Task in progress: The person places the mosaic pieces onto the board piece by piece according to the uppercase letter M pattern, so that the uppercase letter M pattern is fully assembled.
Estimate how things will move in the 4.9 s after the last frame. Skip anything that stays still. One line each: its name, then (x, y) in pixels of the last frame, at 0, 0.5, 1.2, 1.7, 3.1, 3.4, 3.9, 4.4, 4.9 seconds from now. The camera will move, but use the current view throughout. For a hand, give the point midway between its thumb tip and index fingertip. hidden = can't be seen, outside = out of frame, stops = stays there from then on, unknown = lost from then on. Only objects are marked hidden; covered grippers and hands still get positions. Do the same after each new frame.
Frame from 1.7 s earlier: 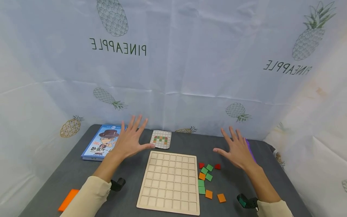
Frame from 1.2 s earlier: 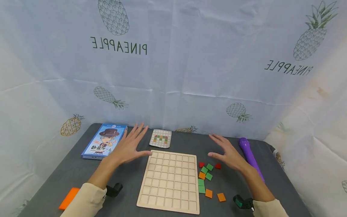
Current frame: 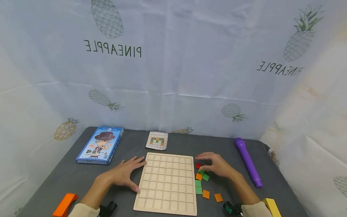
red quarter-circle tile: (198, 166) (198, 166) (197, 166) (197, 167) (197, 157) (193, 157) (186, 159) (173, 164) (165, 166)
right hand: (198, 166) (197, 169) (197, 171) (197, 170) (195, 161) (193, 160) (184, 162) (172, 169) (164, 171)

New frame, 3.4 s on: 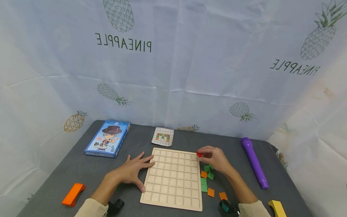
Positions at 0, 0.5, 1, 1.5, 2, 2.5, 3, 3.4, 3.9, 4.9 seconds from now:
red quarter-circle tile: (200, 155) (192, 156) (179, 161) (171, 163) (165, 165) stops
right hand: (198, 158) (190, 160) (178, 166) (169, 167) (163, 167) (161, 168) (161, 168) (160, 168) (160, 168) (162, 164)

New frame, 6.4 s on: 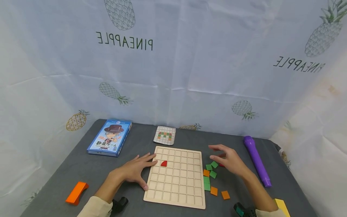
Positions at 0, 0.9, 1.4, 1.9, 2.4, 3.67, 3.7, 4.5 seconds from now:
green square tile: (214, 165) (214, 165) (215, 165) (216, 167) (217, 169) (198, 160) (198, 160) (180, 160)
right hand: (210, 154) (213, 166) (213, 168) (213, 170) (213, 172) (197, 163) (196, 163) (179, 163)

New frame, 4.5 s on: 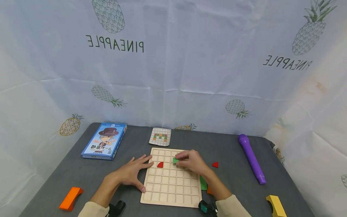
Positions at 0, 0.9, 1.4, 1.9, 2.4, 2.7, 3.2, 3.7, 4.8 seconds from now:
green square tile: (176, 160) (167, 165) stops
right hand: (175, 163) (166, 169) (165, 169) (165, 168) (165, 169) (170, 165) (193, 161) (200, 169) (201, 176)

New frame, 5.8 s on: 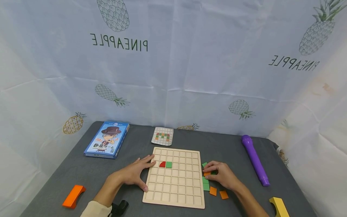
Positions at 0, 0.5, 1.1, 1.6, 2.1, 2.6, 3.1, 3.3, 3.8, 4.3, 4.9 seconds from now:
orange square tile: (207, 174) (208, 168) (202, 163) (191, 163) (180, 163) (176, 165) stops
right hand: (204, 177) (206, 171) (200, 166) (189, 166) (179, 167) (176, 168) stops

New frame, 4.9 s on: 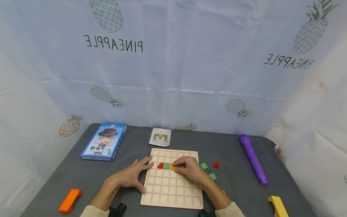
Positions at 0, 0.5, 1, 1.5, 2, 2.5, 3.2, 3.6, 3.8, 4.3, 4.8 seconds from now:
green square tile: (204, 166) (204, 166) (204, 166) (204, 166) (204, 166) (204, 165) (204, 166) (204, 165) (204, 165) (204, 163) (197, 163)
right hand: (173, 170) (174, 167) (189, 164) (202, 165) (202, 167) (202, 168) (203, 169) (203, 168) (203, 167) (204, 165) (196, 167)

